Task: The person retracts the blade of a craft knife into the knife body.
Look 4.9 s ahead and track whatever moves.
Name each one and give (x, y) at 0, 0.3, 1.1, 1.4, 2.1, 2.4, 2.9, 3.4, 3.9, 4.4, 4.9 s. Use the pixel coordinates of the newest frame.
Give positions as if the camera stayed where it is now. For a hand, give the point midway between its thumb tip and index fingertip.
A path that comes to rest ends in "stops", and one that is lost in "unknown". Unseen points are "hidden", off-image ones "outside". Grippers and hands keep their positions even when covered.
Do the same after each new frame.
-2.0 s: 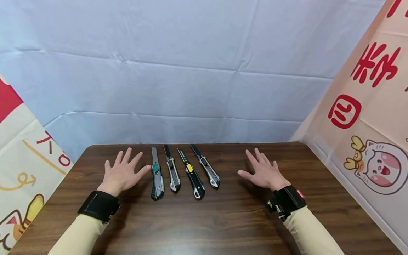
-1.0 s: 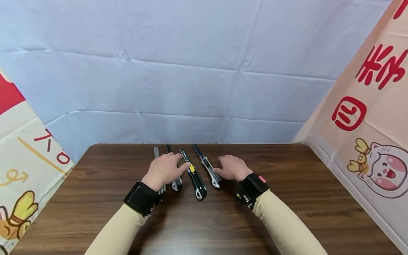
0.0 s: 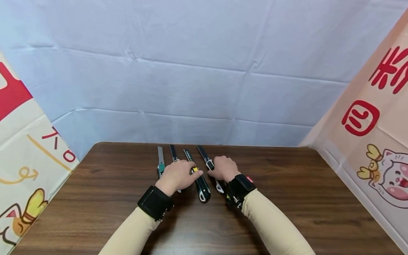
left hand: (204, 169) (207, 172) (225, 187) (225, 189) (225, 191) (225, 190) (226, 191) (225, 192) (226, 193) (227, 191) (227, 189)
right hand: (217, 171) (218, 170) (224, 164) (224, 165) (222, 160) stops

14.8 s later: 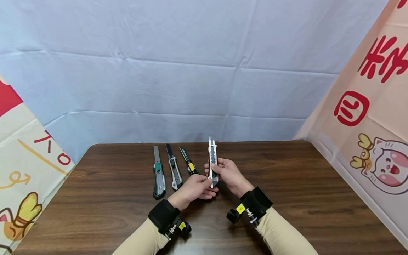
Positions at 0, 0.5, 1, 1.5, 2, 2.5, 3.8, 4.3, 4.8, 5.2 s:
silver and black craft knife: (214, 164) (213, 165) (213, 165) (214, 164) (213, 161) (213, 163) (212, 163) (212, 163) (218, 163) (227, 164)
left hand: (218, 182) (219, 184) (219, 185) (219, 183) (218, 182) (218, 182) (217, 182) (217, 181) (223, 181) (231, 183)
right hand: (215, 163) (215, 165) (215, 166) (215, 164) (216, 160) (215, 164) (214, 166) (216, 166) (222, 165) (232, 166)

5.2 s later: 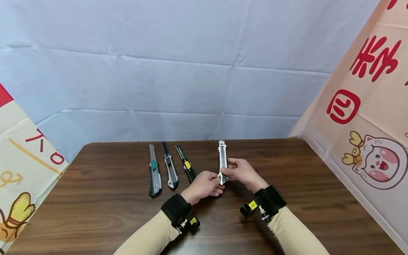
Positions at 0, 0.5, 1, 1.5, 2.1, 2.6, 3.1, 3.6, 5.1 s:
silver and black craft knife: (223, 162) (235, 163) (241, 163) stops
left hand: (227, 181) (239, 179) (246, 178) (247, 179) (240, 179) (213, 172) (192, 170) (186, 173) (201, 179)
right hand: (227, 164) (241, 164) (248, 164) (249, 165) (252, 166) (246, 159) (217, 162) (196, 165) (200, 161)

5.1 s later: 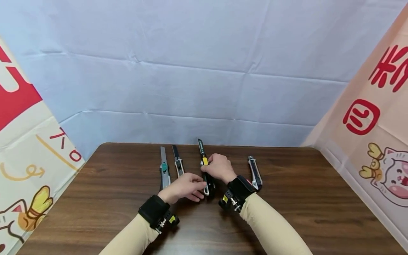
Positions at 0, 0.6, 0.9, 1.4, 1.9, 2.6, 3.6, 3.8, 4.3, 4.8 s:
dark green craft knife with yellow slider: (207, 172) (213, 175) (218, 174) (229, 172) (226, 171) (224, 170) (223, 170) (223, 170) (224, 172) (224, 168)
left hand: (210, 183) (217, 190) (221, 191) (230, 191) stops
right hand: (210, 165) (217, 166) (225, 162) stops

